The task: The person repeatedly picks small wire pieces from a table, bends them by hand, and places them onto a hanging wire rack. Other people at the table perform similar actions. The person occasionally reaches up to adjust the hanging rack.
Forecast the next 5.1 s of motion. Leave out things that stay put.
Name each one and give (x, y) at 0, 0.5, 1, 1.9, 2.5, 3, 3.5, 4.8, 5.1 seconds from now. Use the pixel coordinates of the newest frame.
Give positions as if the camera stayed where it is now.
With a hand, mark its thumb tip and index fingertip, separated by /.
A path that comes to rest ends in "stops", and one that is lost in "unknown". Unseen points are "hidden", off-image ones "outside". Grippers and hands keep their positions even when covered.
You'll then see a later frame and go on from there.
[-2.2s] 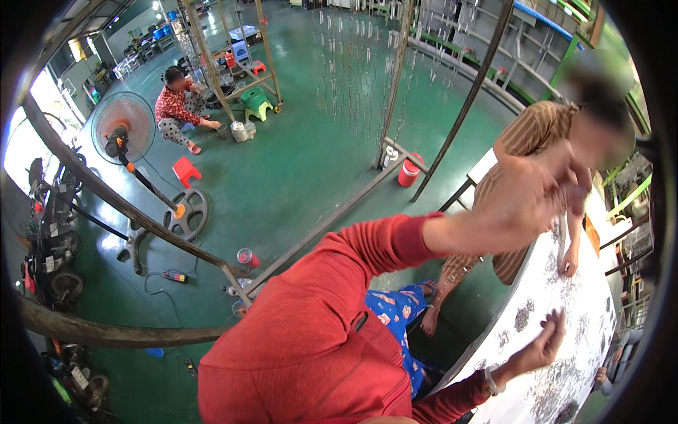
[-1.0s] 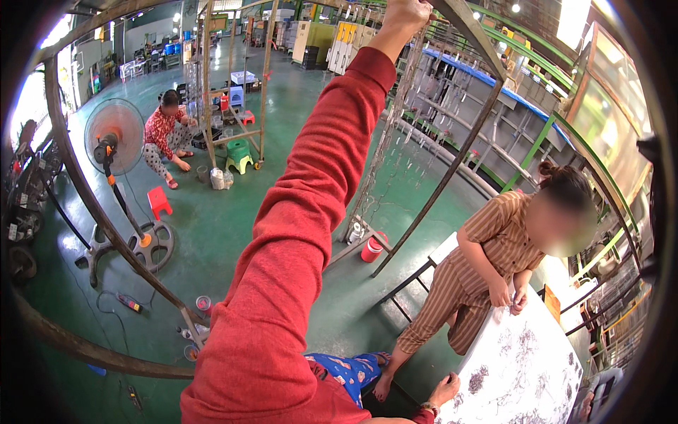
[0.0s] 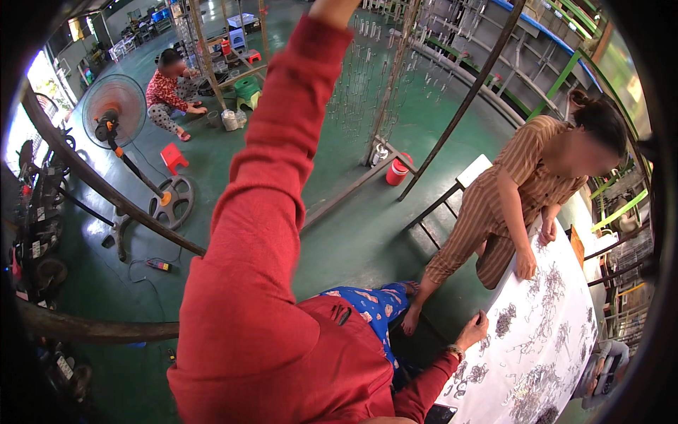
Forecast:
long chain of wire hooks and metal clips: (355, 85) (393, 106) (401, 113) (399, 129) (405, 130) (404, 129) (397, 126) hidden hidden
left hand: outside (366, 162)/(364, 152) (366, 169)/(365, 166) (357, 182)/(356, 183) (347, 180)/(351, 175) (359, 175)/(362, 170) (359, 181)/(361, 176) (495, 362)/(496, 357) (494, 362)/(496, 358)
right hand: (478, 315)/(481, 311) (476, 274)/(480, 264) (384, 187)/(383, 181) (365, 179)/(364, 171) (362, 180)/(361, 174) (369, 180)/(370, 179) (369, 180)/(372, 175) outside outside

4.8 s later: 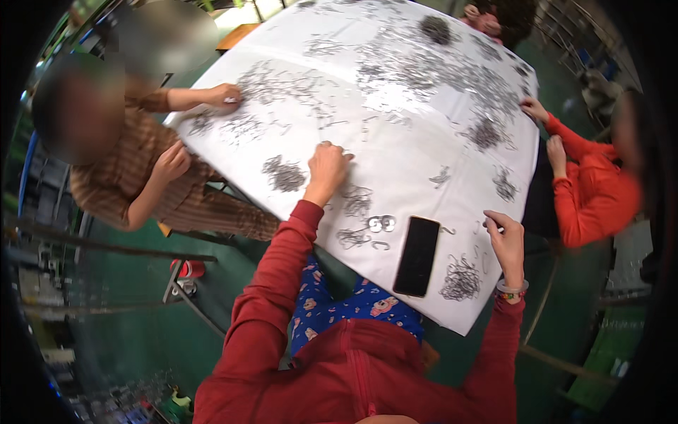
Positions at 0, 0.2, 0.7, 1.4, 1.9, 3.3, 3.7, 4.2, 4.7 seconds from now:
short chain of wire hooks and metal clips: hidden hidden (324, 214) (341, 242) (346, 251) (306, 273) (316, 270) (322, 269) (334, 278)
left hand: (346, 160)/(340, 159) (348, 155)/(343, 154) (331, 211)/(332, 208) (328, 237)/(333, 232) (339, 252)/(343, 248) (300, 274)/(301, 269) (315, 273)/(313, 268) (317, 279)/(314, 269) (329, 138)/(321, 144)
right hand: (489, 218)/(486, 210) (472, 200)/(468, 190) (442, 177)/(438, 160) (352, 251)/(347, 239) (354, 257)/(349, 247) (434, 168)/(431, 169) (346, 244)/(338, 233) (324, 271)/(322, 260) (332, 279)/(329, 270)

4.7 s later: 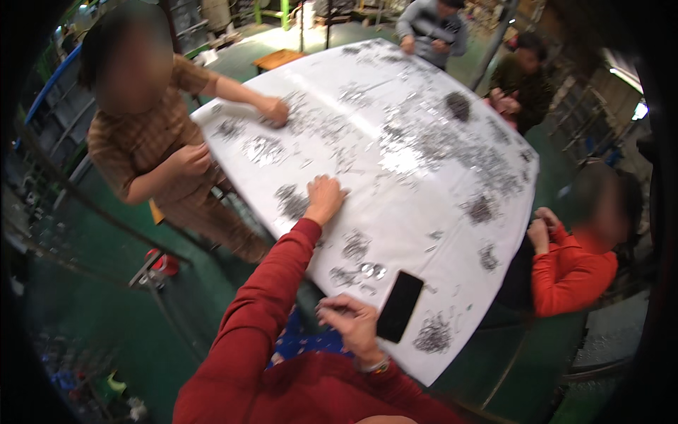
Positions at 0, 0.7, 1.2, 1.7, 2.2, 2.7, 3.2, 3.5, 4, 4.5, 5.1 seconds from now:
short chain of wire hooks and metal clips: (323, 310) (318, 301) (307, 300) (294, 295) (287, 301) (313, 300) (335, 264) (335, 240) (304, 283) (314, 278) (302, 303)
left hand: (341, 186)/(333, 189) (305, 288)/(307, 282) (303, 296)/(306, 293) (289, 291)/(291, 288) (280, 298)/(281, 295) (305, 302)/(307, 294) (322, 299)/(318, 293) (308, 295)/(305, 291) (309, 300)/(306, 295) (309, 300)/(304, 293) (291, 303)/(290, 293)
right hand: (321, 311)/(321, 302) (325, 302)/(324, 293) (313, 309)/(310, 298) (429, 248)/(423, 243) (426, 250)/(421, 247) (421, 242)/(419, 232) (352, 239)/(352, 233) (392, 210)/(392, 204) (355, 240)/(354, 236) (323, 269)/(321, 254) (306, 306)/(305, 295)

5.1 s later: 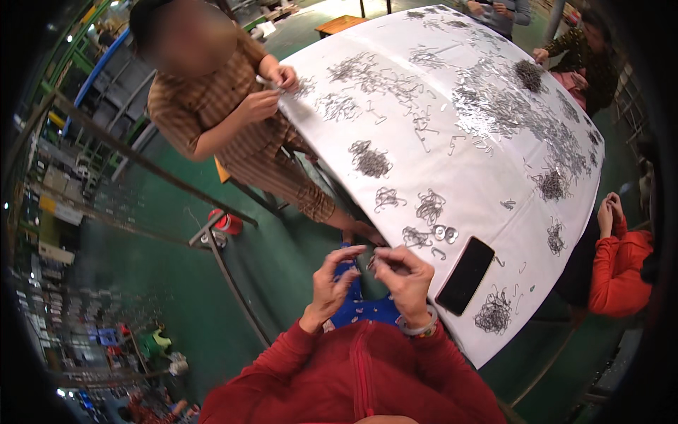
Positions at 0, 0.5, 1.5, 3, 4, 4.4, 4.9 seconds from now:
short chain of wire hooks and metal clips: (372, 260) (384, 277) (387, 262) (390, 266) (390, 273) (384, 278) (390, 271)
left hand: (360, 260)/(360, 248) (422, 146)/(424, 143) (385, 266)/(384, 262) (383, 273)/(384, 267) (416, 139)/(415, 139) (406, 168)/(406, 166) (384, 280)/(383, 271)
right hand: (375, 263)/(376, 251) (385, 280)/(385, 267) (391, 273)/(392, 260) (395, 268)/(400, 241) (395, 272)/(396, 261) (387, 278)/(387, 269) (392, 277)/(393, 267)

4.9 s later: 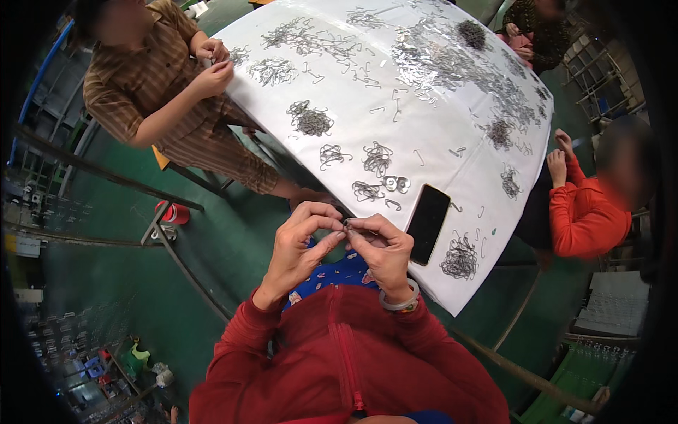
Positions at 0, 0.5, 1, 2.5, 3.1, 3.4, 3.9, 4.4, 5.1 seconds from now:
short chain of wire hooks and metal clips: (346, 226) (341, 219) (349, 224) (337, 245) (346, 229) (350, 223) (343, 228) (329, 213) (335, 244)
bunch of flat shiny metal clips: hidden hidden hidden hidden hidden hidden (432, 68) (436, 79) (437, 144)
left hand: (342, 236)/(340, 227) (338, 229)/(339, 220) (340, 230)/(344, 222) (413, 149)/(412, 150) (340, 238)/(342, 229) (347, 230)/(347, 221) (340, 237)/(339, 227) (324, 220)/(322, 212) (331, 247)/(331, 242)
right hand: (350, 233)/(349, 222) (451, 150)/(450, 140) (424, 161)/(420, 144) (339, 252)/(334, 237) (349, 236)/(349, 222) (356, 228)/(354, 216) (395, 93)/(399, 69) (411, 77)/(411, 68) (461, 119)/(458, 116)

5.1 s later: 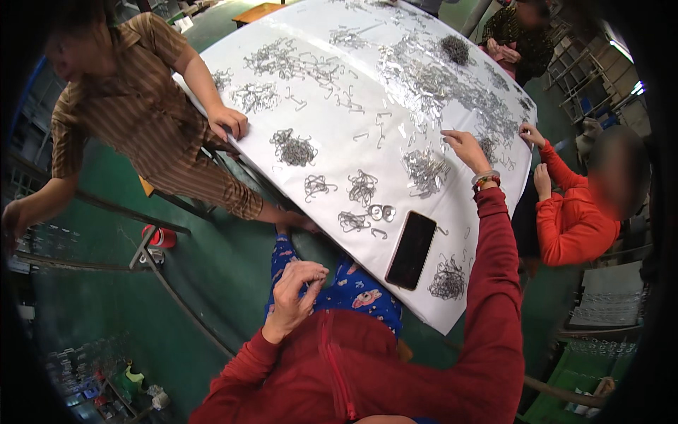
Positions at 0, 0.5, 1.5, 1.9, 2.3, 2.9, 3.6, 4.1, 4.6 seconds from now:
short chain of wire hooks and metal clips: (323, 277) (322, 270) (323, 271) (320, 272) (324, 278) (326, 260) (318, 258) (312, 257) (326, 276)
left hand: (320, 279)/(319, 275) (319, 273)/(317, 268) (318, 267)/(316, 264) (317, 270)/(316, 269) (321, 278)/(319, 275) (316, 257)/(318, 252) (312, 259)/(310, 252) (310, 266)/(309, 258) (399, 199)/(399, 196)
right hand: (445, 140)/(442, 137) (404, 127)/(403, 113) (432, 163)/(411, 151) (437, 180)/(428, 171) (421, 187)/(417, 178) (329, 237)/(319, 211) (322, 249)/(315, 237) (319, 256)/(316, 245) (327, 282)/(325, 273)

